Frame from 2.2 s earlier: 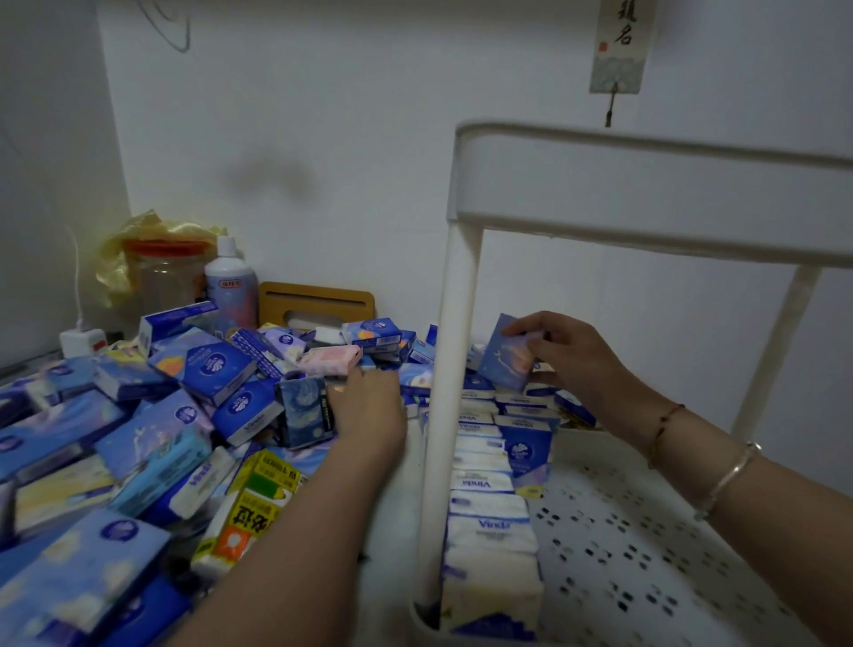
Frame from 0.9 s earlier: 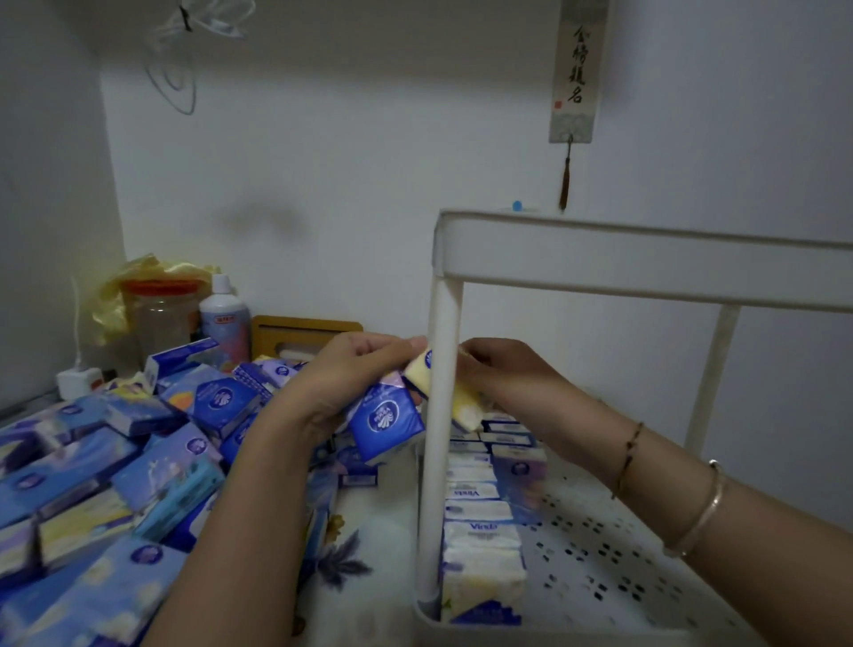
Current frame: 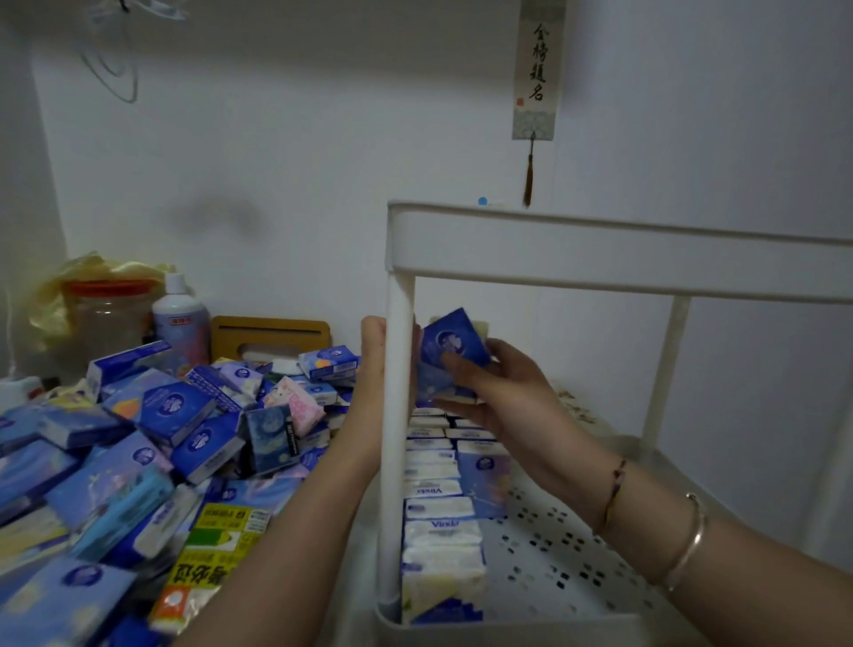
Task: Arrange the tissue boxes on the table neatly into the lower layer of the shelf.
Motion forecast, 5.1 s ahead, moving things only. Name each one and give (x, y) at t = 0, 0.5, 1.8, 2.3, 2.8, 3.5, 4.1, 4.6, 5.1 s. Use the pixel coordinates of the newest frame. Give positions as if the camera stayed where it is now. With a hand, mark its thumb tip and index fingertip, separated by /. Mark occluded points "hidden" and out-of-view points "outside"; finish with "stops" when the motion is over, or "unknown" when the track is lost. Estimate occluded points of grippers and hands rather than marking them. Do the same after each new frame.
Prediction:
bunch of dark blue and cream tissue packs: (450, 356) (510, 437) (488, 500) (496, 517) stops
bunch of blue and orange tissue packs: hidden hidden hidden hidden hidden (102, 450) (98, 441) (47, 344) (157, 322)
left hand: (436, 307)/(425, 337) (460, 398)/(475, 399) (482, 435)/(478, 404) (308, 425)/(341, 422) (69, 501)/(63, 438) (38, 490)/(4, 448) (104, 493)/(71, 455) (81, 405)/(61, 311) (84, 366)/(157, 262)
right hand: (442, 354)/(445, 346) (505, 425)/(510, 402) (498, 410)/(472, 434) (449, 424)/(425, 456) (74, 513)/(65, 471) (90, 489)/(153, 369) (106, 478)/(142, 392) (75, 342)/(66, 304) (278, 326)/(114, 199)

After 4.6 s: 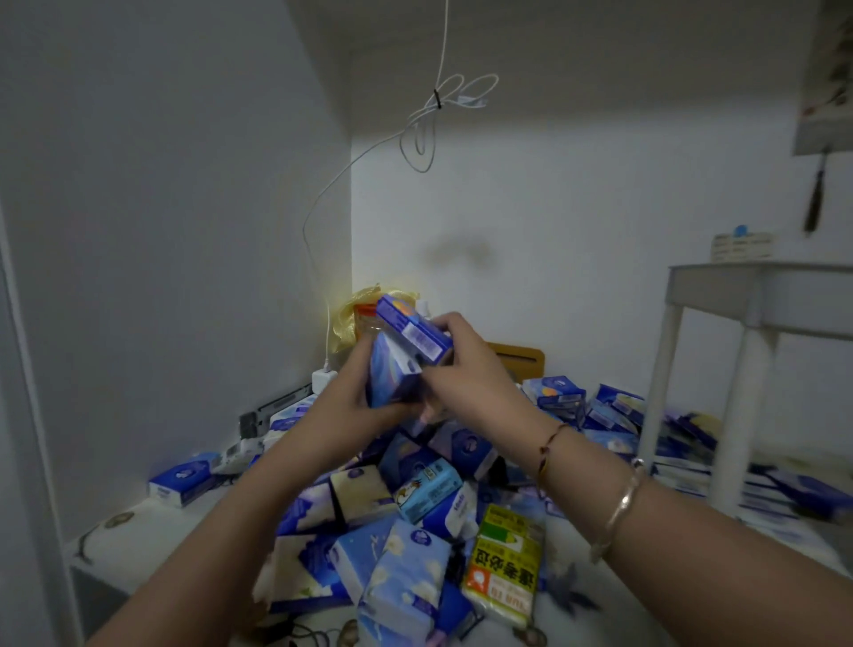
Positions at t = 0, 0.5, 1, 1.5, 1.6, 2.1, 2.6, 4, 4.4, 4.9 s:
bunch of blue and orange tissue packs: (407, 358) (605, 364) outside outside outside outside outside outside outside outside
left hand: (426, 405)/(415, 334) (575, 396)/(568, 315) outside outside outside outside outside outside outside outside
right hand: (419, 358)/(417, 329) (664, 374)/(591, 276) outside outside outside outside outside outside outside outside

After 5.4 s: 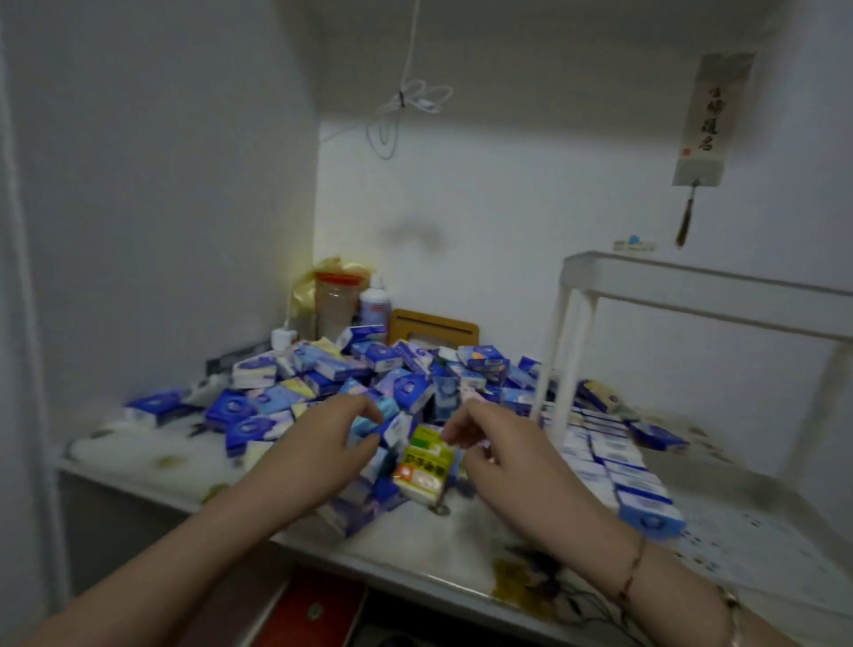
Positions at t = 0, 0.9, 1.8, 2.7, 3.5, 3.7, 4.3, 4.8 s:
bunch of pastel blue floral tissue packs: (353, 496) (333, 464) (465, 413) (646, 489) (752, 447) (703, 455) (654, 459) (651, 456)
left hand: (381, 430)/(386, 413) (313, 450)/(306, 435) (431, 405)/(397, 385) (638, 483)/(597, 456) (691, 421)/(701, 378) (612, 400)/(607, 410) (619, 432)/(618, 407) (618, 435)/(618, 411)
right hand: (469, 443)/(440, 433) (322, 499)/(354, 437) (477, 464)/(495, 404) (656, 543)/(625, 474) (738, 454)/(706, 439) (689, 466)/(697, 451) (648, 466)/(644, 410) (647, 482)/(648, 472)

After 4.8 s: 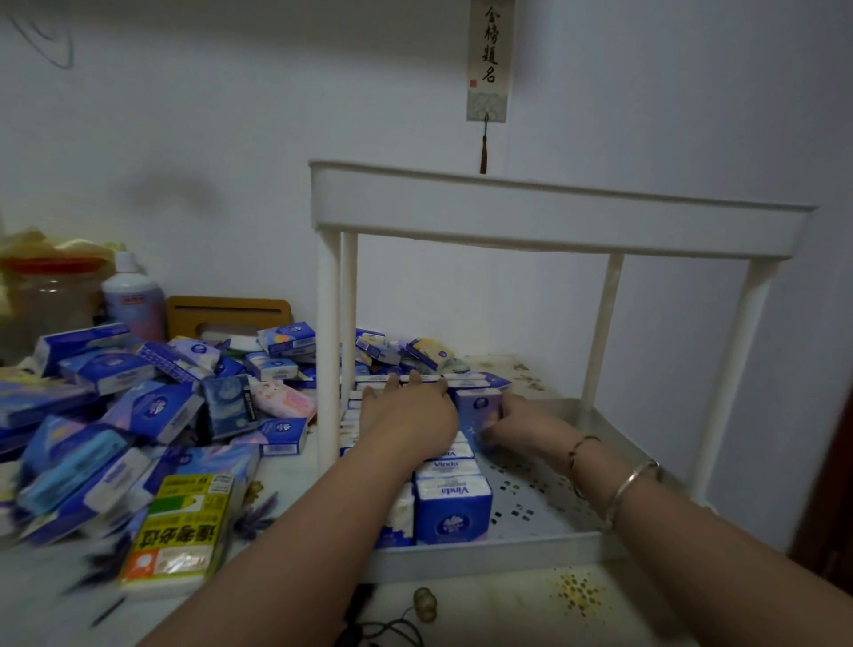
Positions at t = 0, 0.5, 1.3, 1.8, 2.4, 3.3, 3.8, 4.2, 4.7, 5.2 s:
bunch of yellow and blue tissue packs: hidden hidden hidden (3, 510) (28, 513) outside (24, 515) (38, 487) (56, 454) (36, 370)
left hand: (441, 398)/(441, 370) (438, 384)/(454, 371) outside/(42, 487) (7, 531)/outside (10, 511)/outside (56, 534)/(11, 486) (61, 540)/(31, 443) (100, 510)/(48, 426) (80, 470)/(23, 397) (141, 433)/(22, 268)
right hand: (478, 437)/(479, 425) (517, 427)/(505, 422) (195, 488)/(96, 513) (43, 483)/(97, 411) (79, 531)/(130, 458) (52, 444)/(60, 491) (100, 489)/(119, 459) (79, 414)/(93, 472) (166, 446)/(154, 427) (143, 319)/(146, 272)

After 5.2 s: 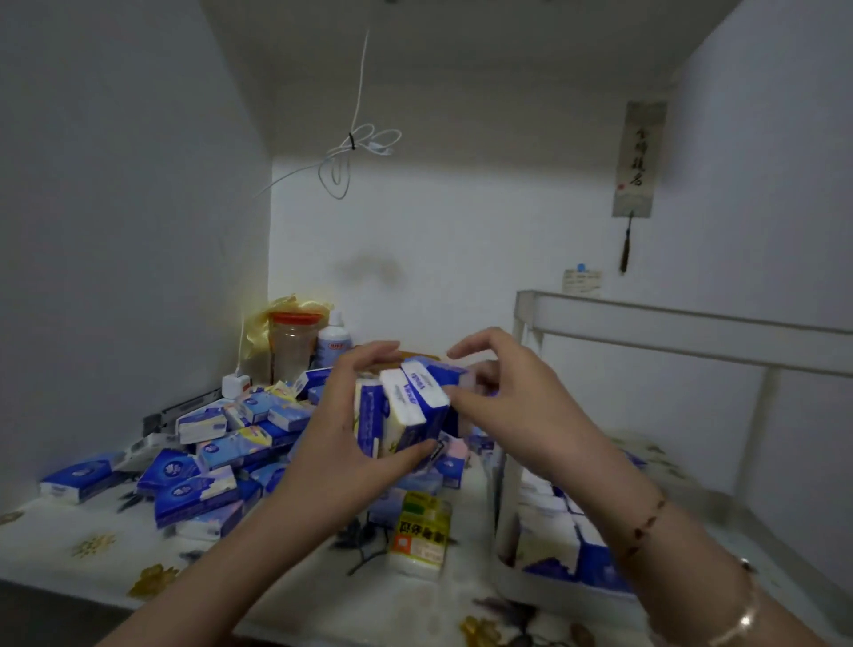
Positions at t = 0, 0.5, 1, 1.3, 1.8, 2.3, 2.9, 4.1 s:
bunch of yellow and blue tissue packs: (407, 404) (691, 441) (726, 463) (693, 512) (649, 529) (644, 526) (658, 513) hidden
turquoise cartoon tissue pack: (328, 460) (328, 460) (328, 460) (328, 460) (328, 460) (328, 460) (328, 460) (308, 454)
left hand: (435, 448)/(403, 350) (705, 490)/(712, 333) (776, 505)/(709, 363) (607, 475)/(593, 448) (613, 484)/(609, 447) (620, 483)/(617, 464) (501, 455)/(535, 465) (321, 473)/(300, 437)
right hand: (444, 381)/(445, 353) (679, 382)/(640, 396) (716, 478)/(707, 453) (713, 538)/(688, 463) (649, 554)/(636, 455) (634, 560)/(612, 509) (633, 498)/(592, 488) (360, 453)/(372, 417)

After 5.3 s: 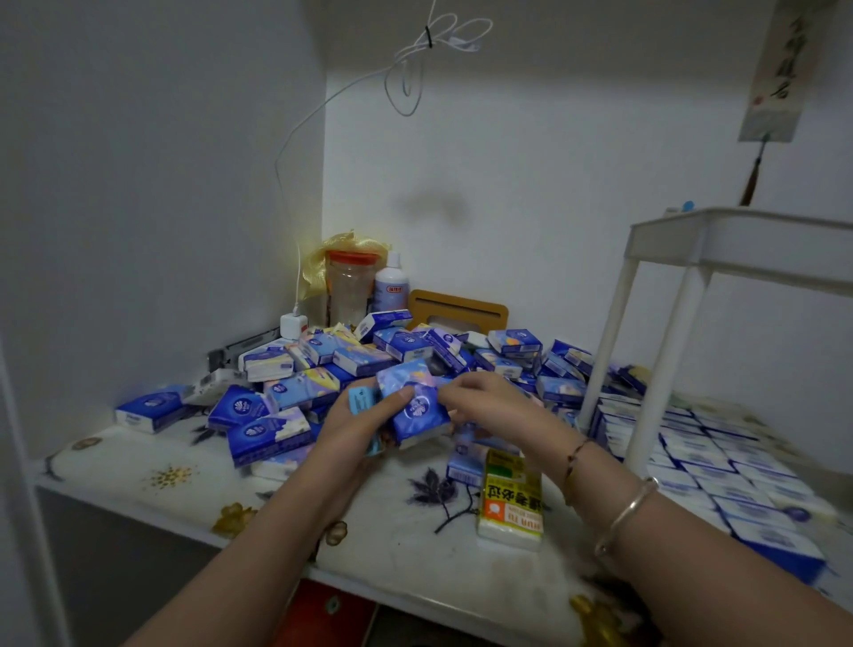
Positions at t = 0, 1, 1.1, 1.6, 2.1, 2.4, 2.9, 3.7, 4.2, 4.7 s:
bunch of blue tissue packs: (413, 402) (428, 413) (425, 410) (491, 382) outside outside outside (846, 563) (850, 586) hidden
turquoise cartoon tissue pack: (364, 411) (373, 417) (371, 417) (429, 380) outside (830, 511) (793, 501) (796, 497) (579, 401) (593, 425)
left hand: (414, 392)/(405, 385) (422, 408)/(416, 403) (420, 405)/(414, 401) (490, 381)/(492, 357) outside (834, 525)/(820, 472) (801, 518)/(785, 481) (813, 510)/(790, 476) (614, 366)/(594, 385) (578, 373)/(581, 389)
right hand: (427, 393)/(430, 399) (466, 406)/(468, 417) (447, 413)/(461, 420) (512, 305)/(493, 346) outside outside (838, 547)/(832, 478) (826, 576)/(788, 456) (681, 418)/(649, 410) (580, 406)/(573, 379)

